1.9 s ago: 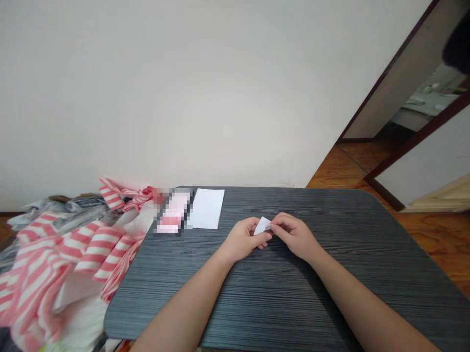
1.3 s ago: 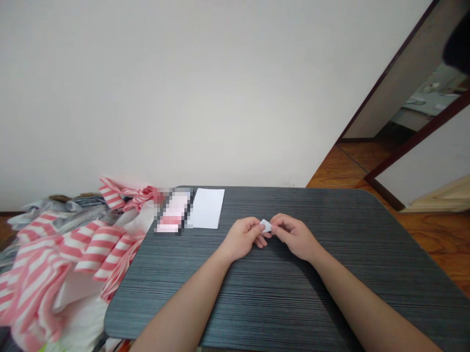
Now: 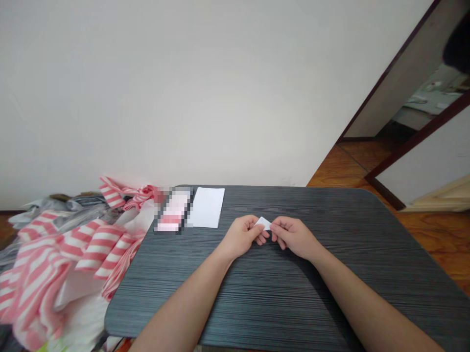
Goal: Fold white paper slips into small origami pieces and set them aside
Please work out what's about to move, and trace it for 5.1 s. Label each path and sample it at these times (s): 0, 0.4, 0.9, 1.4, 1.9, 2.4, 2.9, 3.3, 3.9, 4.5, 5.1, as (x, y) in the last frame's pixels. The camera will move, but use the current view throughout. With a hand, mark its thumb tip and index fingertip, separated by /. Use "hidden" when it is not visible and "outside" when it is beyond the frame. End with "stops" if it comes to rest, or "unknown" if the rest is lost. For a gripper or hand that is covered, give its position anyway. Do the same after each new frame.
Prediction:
right hand: (272, 226)/(275, 237) (272, 226)/(277, 236) (271, 228)/(274, 238) (273, 225)/(278, 235) (274, 222)/(280, 233) (275, 221)/(280, 233) (276, 221)/(280, 233) (272, 227)/(278, 237) (271, 229)/(277, 240) (273, 228)/(278, 238) (271, 227)/(271, 226)

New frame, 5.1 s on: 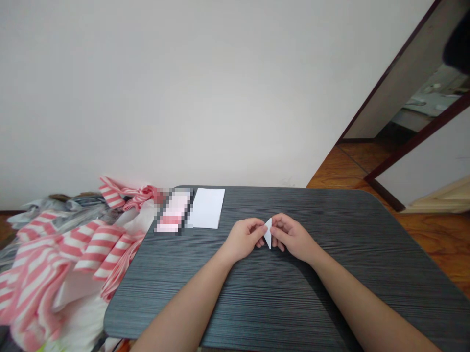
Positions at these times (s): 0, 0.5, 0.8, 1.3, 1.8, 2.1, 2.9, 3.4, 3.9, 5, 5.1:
white folded paper boat: (268, 233) (268, 229) (268, 230) (268, 229) (267, 226) (264, 223) (265, 227) (265, 229) (266, 232) (270, 235) (270, 235)
left hand: (268, 228)/(270, 235) (273, 237)/(274, 232) (272, 234)/(273, 229) (269, 228)/(271, 224) (265, 224)/(268, 215) (268, 228)/(271, 224) (270, 232)/(269, 233) (271, 234)/(270, 239) (273, 237)/(272, 245) (269, 230)/(269, 242) (269, 229)/(269, 239)
right hand: (271, 228)/(271, 227) (270, 229)/(270, 227) (271, 229)/(269, 226) (273, 228)/(265, 221) (277, 225)/(267, 221) (273, 230)/(265, 224) (272, 229)/(274, 237) (271, 230)/(271, 235) (272, 230)/(270, 237) (273, 227)/(275, 235) (272, 228)/(273, 234)

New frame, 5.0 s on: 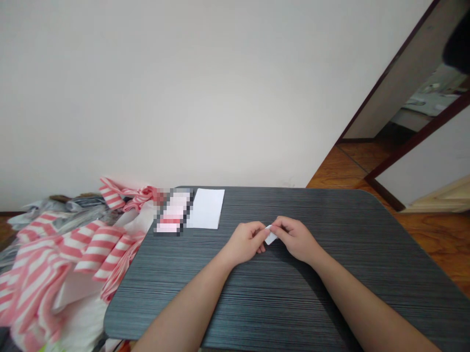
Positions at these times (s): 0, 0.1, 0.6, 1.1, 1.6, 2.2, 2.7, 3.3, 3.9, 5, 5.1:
white folded paper boat: (270, 236) (270, 236) (267, 234) (265, 221) (265, 219) (266, 220) (267, 222) (267, 222) (268, 225) stops
left hand: (269, 230)/(270, 242) (269, 230)/(269, 240) (266, 228)/(269, 237) (257, 218)/(262, 218) (254, 214)/(253, 215) (262, 220)/(259, 221) (263, 222)/(261, 223) (263, 223)/(262, 223) (267, 231)/(269, 234) (270, 233)/(271, 244) (270, 233)/(270, 244)
right hand: (273, 228)/(275, 235) (272, 228)/(273, 235) (272, 228)/(272, 236) (278, 220)/(274, 221) (283, 216)/(281, 219) (282, 217)/(281, 220) (273, 224)/(276, 231) (274, 223)/(277, 230) (272, 227)/(275, 234) (272, 231)/(274, 239) (271, 231)/(274, 239)

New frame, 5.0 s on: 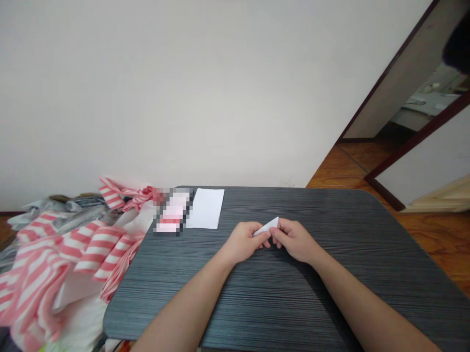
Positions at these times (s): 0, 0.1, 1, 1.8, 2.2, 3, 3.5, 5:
white folded paper boat: (268, 226) (268, 226) (270, 225) (275, 220) (274, 222) (267, 224) (266, 227) (264, 226)
left hand: (270, 233)/(270, 244) (270, 233)/(270, 244) (269, 231)/(269, 242) (263, 223)/(267, 231) (262, 223)/(267, 233) (258, 221)/(260, 223) (261, 226)/(266, 230) (261, 228)/(266, 230)
right hand: (272, 230)/(274, 239) (271, 231)/(274, 239) (271, 229)/(273, 236) (276, 222)/(277, 232) (281, 218)/(278, 228) (271, 229)/(270, 237) (275, 225)/(273, 232) (272, 229)/(270, 227)

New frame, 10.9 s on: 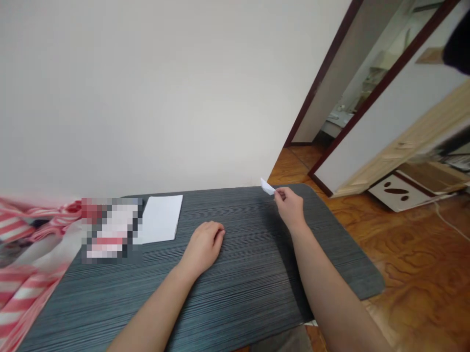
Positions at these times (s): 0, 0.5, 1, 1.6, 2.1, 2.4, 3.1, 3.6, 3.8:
white folded paper boat: (268, 188) (293, 191) stops
white paper slip: (159, 218) (159, 218) (159, 218) (159, 218) (159, 218) (162, 208) (160, 208) (163, 203) (193, 203)
left hand: (224, 232)/(226, 234) (224, 231)/(226, 234) (225, 232)/(227, 234) (218, 234)/(221, 235) (208, 227)/(210, 223) (180, 220)/(176, 214) (168, 220)/(164, 224) (161, 213)/(163, 221) (174, 211)/(176, 218)
right hand: (277, 193)/(275, 192) (301, 198)/(300, 198) (300, 199)/(301, 197) (243, 209)/(243, 207) (238, 214)/(235, 210) stops

